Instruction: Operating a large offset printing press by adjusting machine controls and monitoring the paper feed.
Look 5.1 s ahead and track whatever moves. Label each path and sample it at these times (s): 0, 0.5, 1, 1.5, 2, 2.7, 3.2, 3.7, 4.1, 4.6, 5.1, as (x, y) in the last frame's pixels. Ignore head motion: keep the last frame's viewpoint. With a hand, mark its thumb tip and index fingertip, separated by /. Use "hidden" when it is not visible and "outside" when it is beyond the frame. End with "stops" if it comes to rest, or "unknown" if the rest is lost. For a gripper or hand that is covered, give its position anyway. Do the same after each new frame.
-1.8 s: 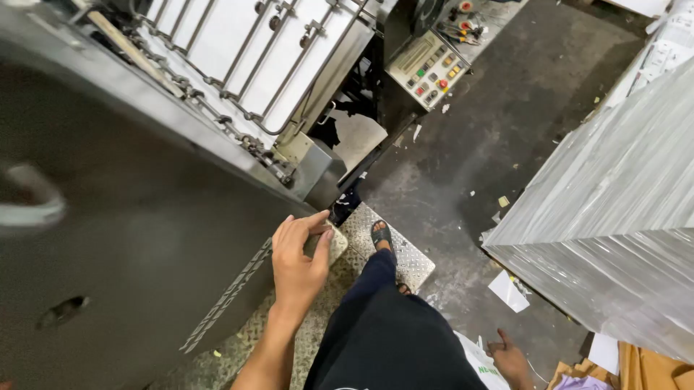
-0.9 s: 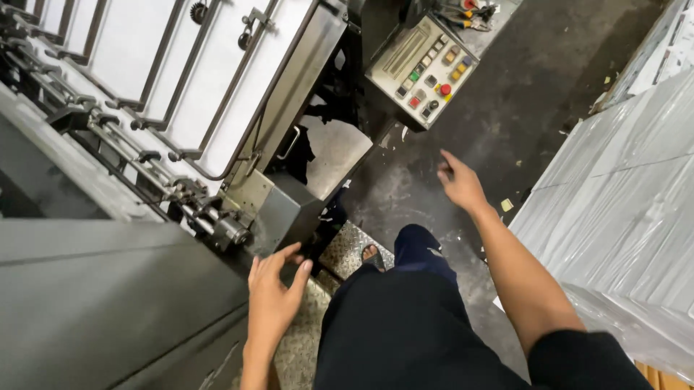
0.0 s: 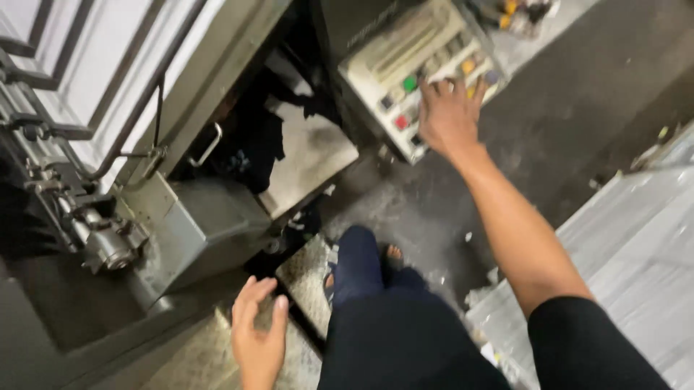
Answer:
left hand: (275, 298)/(265, 286) (300, 323)/(288, 308) (298, 309)/(282, 295) (252, 239)/(239, 225) (258, 186)/(251, 168) (264, 177)/(257, 166) (304, 196)/(298, 189) (302, 231)/(301, 234) (316, 220)/(308, 219) stops
right hand: (421, 107)/(422, 82) (436, 107)/(424, 80) (441, 112)/(430, 87) (438, 108)/(428, 87) (433, 103)/(431, 85) (414, 99)/(416, 80) (424, 101)/(421, 69) (430, 95)/(425, 64) (436, 90)/(427, 61) (434, 92)/(426, 63) (427, 94)/(421, 63)

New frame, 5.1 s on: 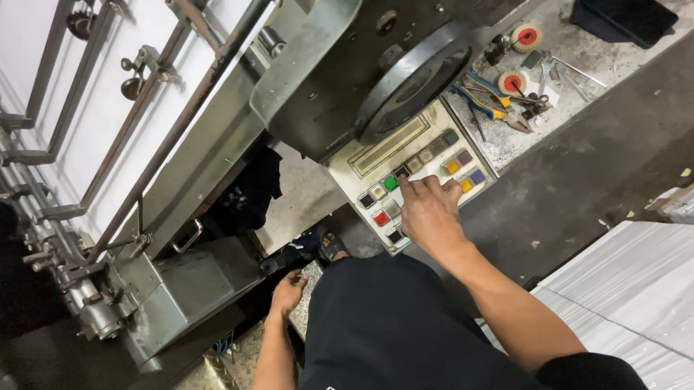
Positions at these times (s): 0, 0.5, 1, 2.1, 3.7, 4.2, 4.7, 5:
left hand: (306, 276)/(298, 271) (284, 251)/(278, 240) (282, 248)/(278, 235) (265, 262)/(259, 242) (212, 273)/(214, 263) (225, 259)/(227, 248) (228, 254)/(226, 244) (229, 252)/(228, 241)
right hand: (408, 207)/(404, 176) (422, 204)/(411, 182) (407, 215)/(405, 198) (410, 221)/(410, 202) (314, 62)/(316, 72) unknown

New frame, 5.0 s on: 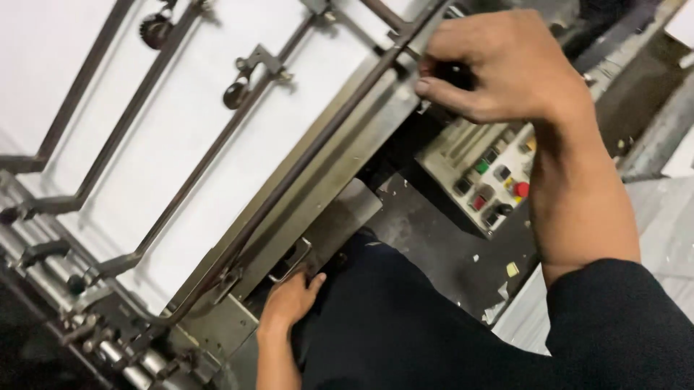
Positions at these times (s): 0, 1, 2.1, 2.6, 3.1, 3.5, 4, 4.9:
left hand: (324, 275)/(309, 267) (318, 274)/(299, 264) (306, 283)/(297, 266) (309, 288)/(302, 273) (306, 280)/(300, 266) (303, 285)/(300, 277) (307, 278)/(300, 272) (303, 275)/(295, 268)
right hand: (427, 72)/(445, 57) (420, 75)/(434, 72) (421, 69)/(436, 78) unknown

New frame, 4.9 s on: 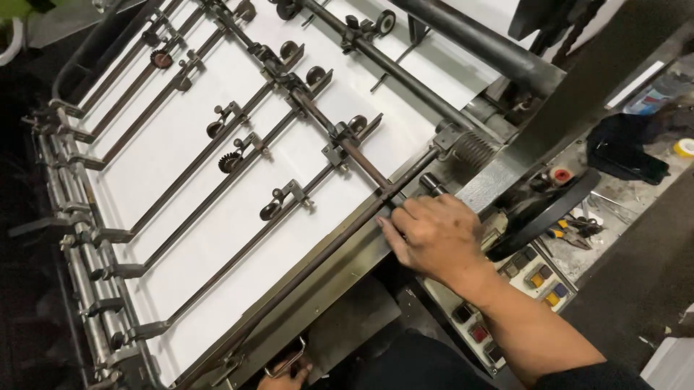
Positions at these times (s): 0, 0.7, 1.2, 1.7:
right hand: (385, 219)/(404, 225) (388, 214)/(406, 229) (385, 221)/(402, 227) (413, 237)/(429, 233)

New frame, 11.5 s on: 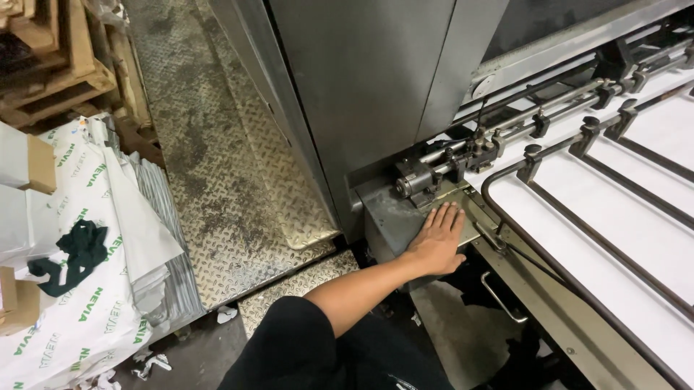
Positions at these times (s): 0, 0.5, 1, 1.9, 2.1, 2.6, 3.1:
left hand: (461, 257)/(459, 211) (462, 258)/(459, 210) (465, 258)/(465, 211) (468, 261)/(468, 214) (469, 262)/(469, 214) (466, 259)/(465, 212) (447, 249)/(450, 205)

